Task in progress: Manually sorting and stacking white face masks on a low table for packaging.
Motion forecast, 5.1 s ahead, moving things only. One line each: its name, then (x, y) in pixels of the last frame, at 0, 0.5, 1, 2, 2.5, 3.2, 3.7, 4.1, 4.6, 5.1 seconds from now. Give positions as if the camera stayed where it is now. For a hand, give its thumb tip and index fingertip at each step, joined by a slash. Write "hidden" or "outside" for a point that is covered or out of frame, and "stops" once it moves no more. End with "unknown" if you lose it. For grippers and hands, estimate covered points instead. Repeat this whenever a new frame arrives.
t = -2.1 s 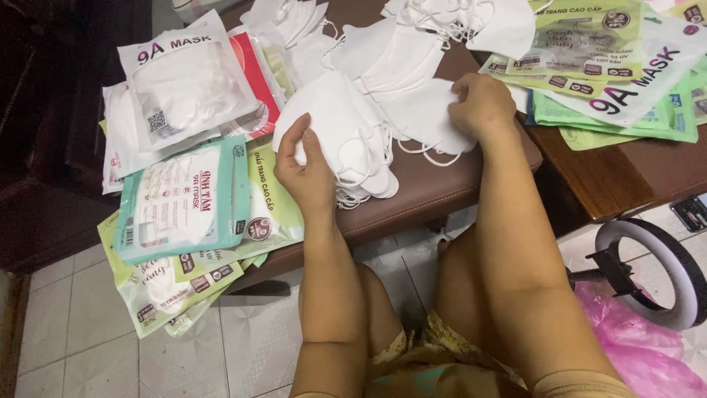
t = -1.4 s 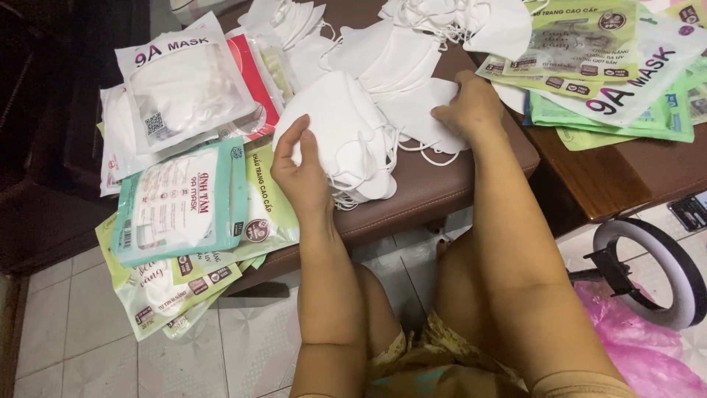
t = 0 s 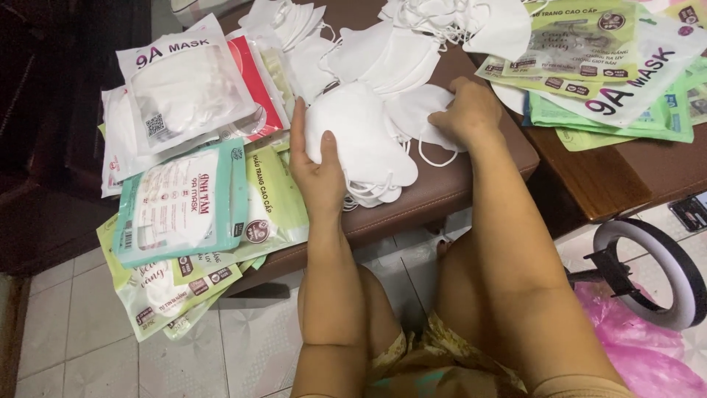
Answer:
stack of white face masks: (353, 138) (350, 142) (296, 133) (320, 134) (343, 143) (319, 132) (282, 138) (307, 136) (318, 147) (326, 140)
white folded face mask: hidden hidden (370, 114) (391, 99) (353, 119) hidden hidden hidden hidden hidden
white folded face mask: hidden hidden hidden hidden hidden hidden (361, 121) (382, 104) (375, 87) (339, 127)
left hand: (328, 134)/(298, 100) (326, 137)/(329, 124) (245, 137)/(256, 131) (278, 134)/(275, 120) (297, 126)/(303, 141) (300, 133)/(261, 121) (248, 152)/(179, 152) (277, 135)/(239, 126) (291, 148)/(251, 125) (283, 138)/(245, 128)
right hand: (436, 119)/(454, 93) (430, 104)/(429, 81) (395, 102)/(401, 88) (417, 76)/(419, 71) (386, 84)/(386, 74) (378, 87)/(377, 92) (357, 145)/(365, 108) (373, 125)/(373, 118) (397, 75)/(399, 56) (352, 132)/(367, 94)

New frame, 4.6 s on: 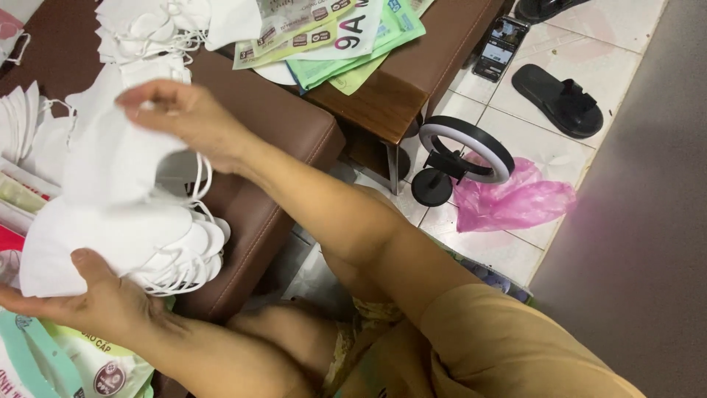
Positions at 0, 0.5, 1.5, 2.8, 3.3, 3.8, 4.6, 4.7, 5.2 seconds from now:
stack of white face masks: (116, 241) (123, 227) (69, 251) (10, 284) (30, 267) (124, 231) (47, 253) (45, 255) (134, 219)
white folded face mask: (122, 149) (119, 209) hidden hidden hidden hidden hidden hidden hidden
white folded face mask: hidden hidden hidden (157, 210) (161, 189) (102, 209) hidden hidden hidden
white folded face mask: hidden hidden hidden hidden hidden hidden hidden (152, 161) (118, 198)
left hand: (84, 262)/outside (61, 261)/outside (33, 279)/(9, 267) outside outside (65, 249)/(95, 233) outside/(3, 281) (8, 295)/(10, 277) (80, 236)/(95, 223)
right hand: (133, 125)/(123, 105) (128, 208)/(132, 156) (162, 207)/(163, 197) (162, 212)/(142, 185) (169, 156)/(164, 145) (137, 156)/(127, 142) (165, 176)/(170, 167) (166, 139)/(157, 127) (146, 165)/(139, 142)

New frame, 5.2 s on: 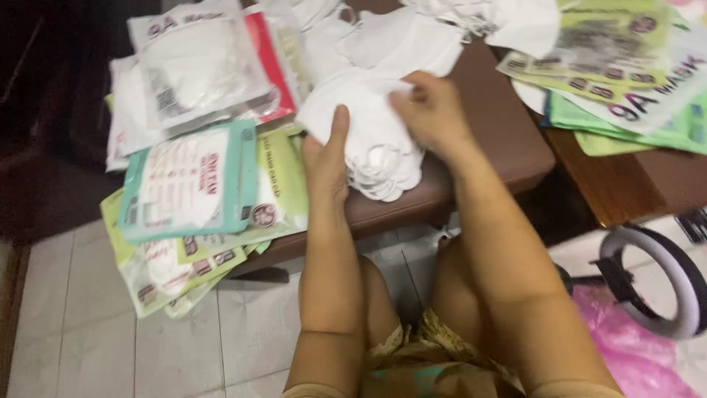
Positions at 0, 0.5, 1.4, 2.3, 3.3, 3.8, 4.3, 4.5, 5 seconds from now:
stack of white face masks: (362, 127) (363, 107) (335, 119) (332, 116) (334, 116) (339, 123) (328, 110) (325, 108) (322, 111)
white folded face mask: hidden (413, 105) (396, 99) hidden hidden hidden hidden hidden hidden
white folded face mask: hidden hidden hidden (393, 112) (395, 63) (336, 93) hidden hidden hidden
left hand: (334, 114)/(336, 111) (344, 107)/(338, 102) (323, 131)/(332, 117) (316, 129)/(277, 98) (307, 114)/(324, 108) (318, 121)/(323, 114) (315, 119)/(257, 100) (315, 124)/(296, 98) (313, 126)/(308, 106)
right hand: (399, 95)/(405, 76) (438, 81)/(442, 73) (419, 100)/(424, 83) (397, 125)/(409, 103) (413, 81)/(410, 72) (384, 106)/(386, 103) (401, 133)/(404, 109) (407, 121)/(409, 100) (423, 116)/(430, 105)

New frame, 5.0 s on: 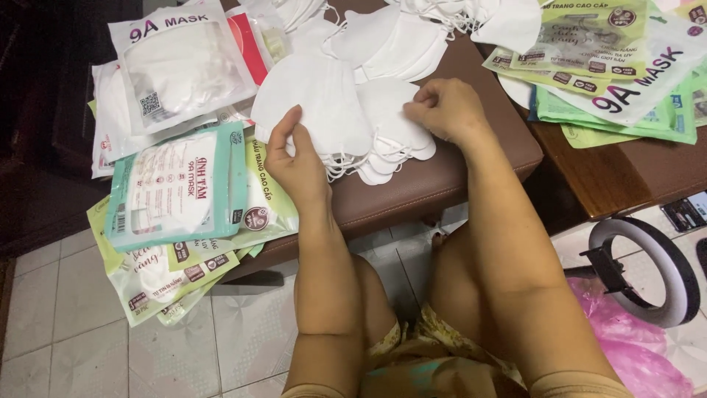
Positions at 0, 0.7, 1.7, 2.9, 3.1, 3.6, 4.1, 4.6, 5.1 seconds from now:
stack of white face masks: (312, 111) (316, 112) (329, 108) (328, 108) (324, 108) (338, 121) (329, 111) (326, 111) (341, 123)
white folded face mask: (392, 113) (398, 54) hidden hidden hidden hidden hidden hidden hidden
white folded face mask: hidden hidden (400, 113) (398, 110) (418, 75) (341, 99) hidden hidden hidden
white folded face mask: hidden hidden hidden hidden hidden hidden (385, 106) (384, 88) (348, 100)
left hand: (303, 126)/(297, 107) (305, 124)/(303, 110) (315, 121)/(279, 98) (315, 120)/(310, 107) (311, 125)/(308, 111) (339, 115)/(324, 112) (314, 115)/(296, 105) (312, 121)/(276, 104) (310, 116)/(314, 106)
right hand: (414, 113)/(420, 102) (424, 69)/(432, 38) (407, 122)/(420, 88) (412, 119)/(406, 108) (440, 88)/(435, 76) (369, 123)/(362, 107) (388, 133)/(390, 107) (406, 95)/(409, 84) (384, 102)/(388, 91)

